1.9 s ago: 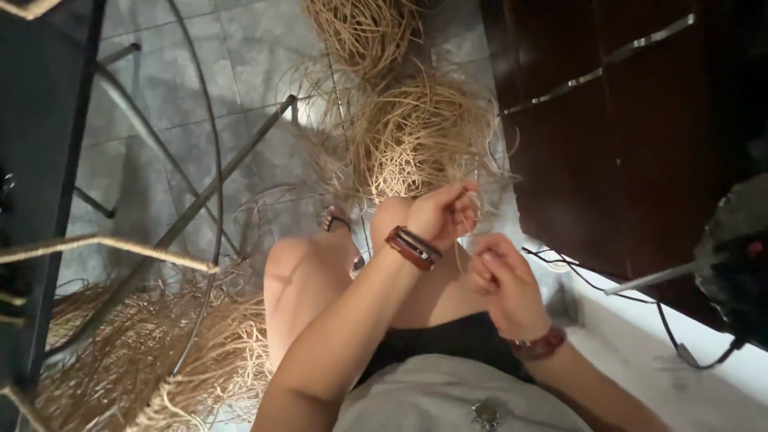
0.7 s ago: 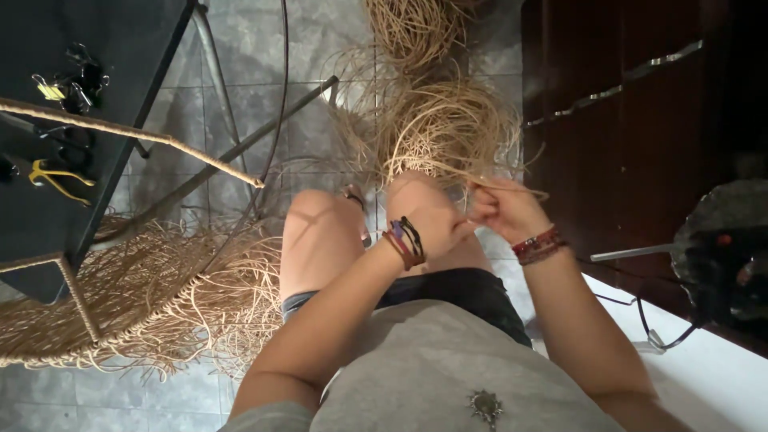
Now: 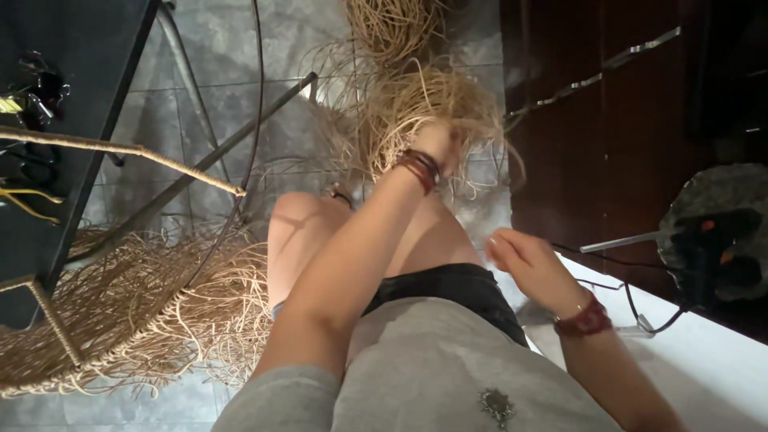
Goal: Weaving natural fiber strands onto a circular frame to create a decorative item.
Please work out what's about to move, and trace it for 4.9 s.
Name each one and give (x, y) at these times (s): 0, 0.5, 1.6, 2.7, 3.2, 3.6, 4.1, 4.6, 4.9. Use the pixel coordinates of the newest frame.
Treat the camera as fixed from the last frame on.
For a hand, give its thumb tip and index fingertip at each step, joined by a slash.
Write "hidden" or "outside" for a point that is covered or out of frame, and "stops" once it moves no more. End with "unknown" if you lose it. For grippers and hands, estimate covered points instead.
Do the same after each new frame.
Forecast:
long tan fiber strands: (480, 134) (462, 164) (447, 209) (471, 151) (442, 154) (435, 113) (422, 194) (393, 228) (317, 246)
left hand: (456, 150)/(457, 150) (433, 185)/(389, 189) (450, 131)/(467, 147) (429, 202)/(442, 190) (453, 190)/(451, 199) (395, 198)/(400, 189) (392, 177)/(415, 152) (357, 211)/(382, 201) (198, 262)/(195, 248)
right hand: (493, 241)/(494, 258) (475, 160)/(455, 161) (463, 186)/(461, 216) (488, 154)/(470, 164) (468, 159)/(458, 136) (486, 106)/(474, 114) (454, 195)/(447, 196) (421, 230)/(415, 229) (441, 224)/(459, 236)

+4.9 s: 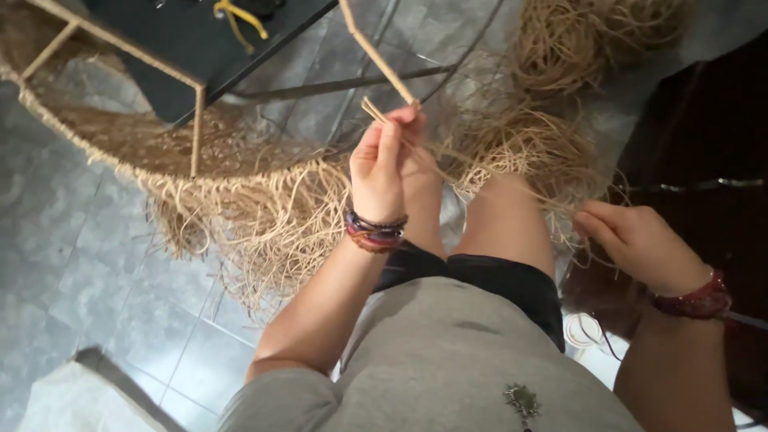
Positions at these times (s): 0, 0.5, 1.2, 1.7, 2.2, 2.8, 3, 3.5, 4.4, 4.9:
long tan fiber strands: (474, 174) (461, 222) (429, 234) (479, 226) (453, 207) (449, 175) (446, 187) (425, 182) (473, 226) (414, 171)
left hand: (389, 126)/(396, 113) (364, 250)/(372, 255) (400, 235)/(402, 236) (463, 239)/(455, 207) (432, 212)/(425, 227) (359, 195)/(368, 212) (343, 192)/(356, 208) (378, 197)/(384, 211) (483, 201)/(475, 174) (374, 135)/(385, 157)
right hand: (580, 218)/(586, 238) (491, 229)/(502, 233) (496, 212)/(511, 218) (466, 224)/(474, 224) (474, 209)/(469, 183) (561, 166)/(565, 174) (550, 179)/(565, 206) (492, 182)/(475, 175) (473, 220)/(458, 228) (467, 233)/(474, 252)

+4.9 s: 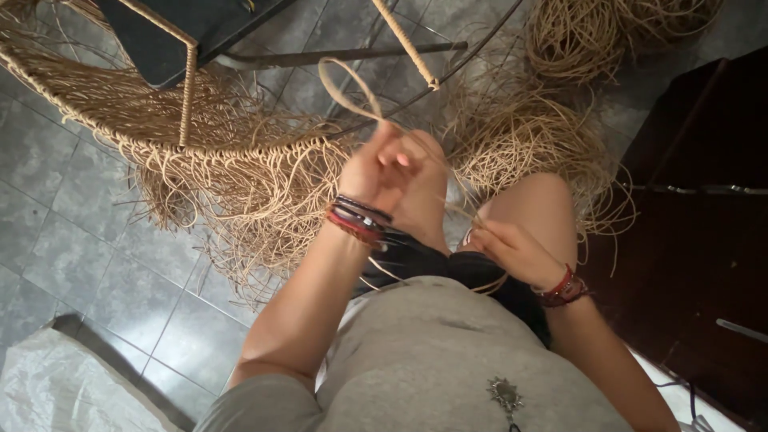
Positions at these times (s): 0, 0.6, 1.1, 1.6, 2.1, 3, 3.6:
long tan fiber strands: (426, 162) (512, 131) (483, 123) (496, 217) (494, 214) (365, 144) (360, 128)
left hand: (386, 120)/(398, 146) (493, 162)/(502, 161) (481, 140)/(483, 150) (488, 227)/(486, 242) (481, 229)/(482, 231) (351, 167)/(344, 149) (430, 182)/(388, 126)
right hand: (475, 230)/(481, 250) (445, 225)/(452, 248) (439, 234)/(434, 231) (597, 146)/(547, 139) (574, 125)/(551, 160) (411, 114)/(398, 110) (388, 89)/(390, 86)

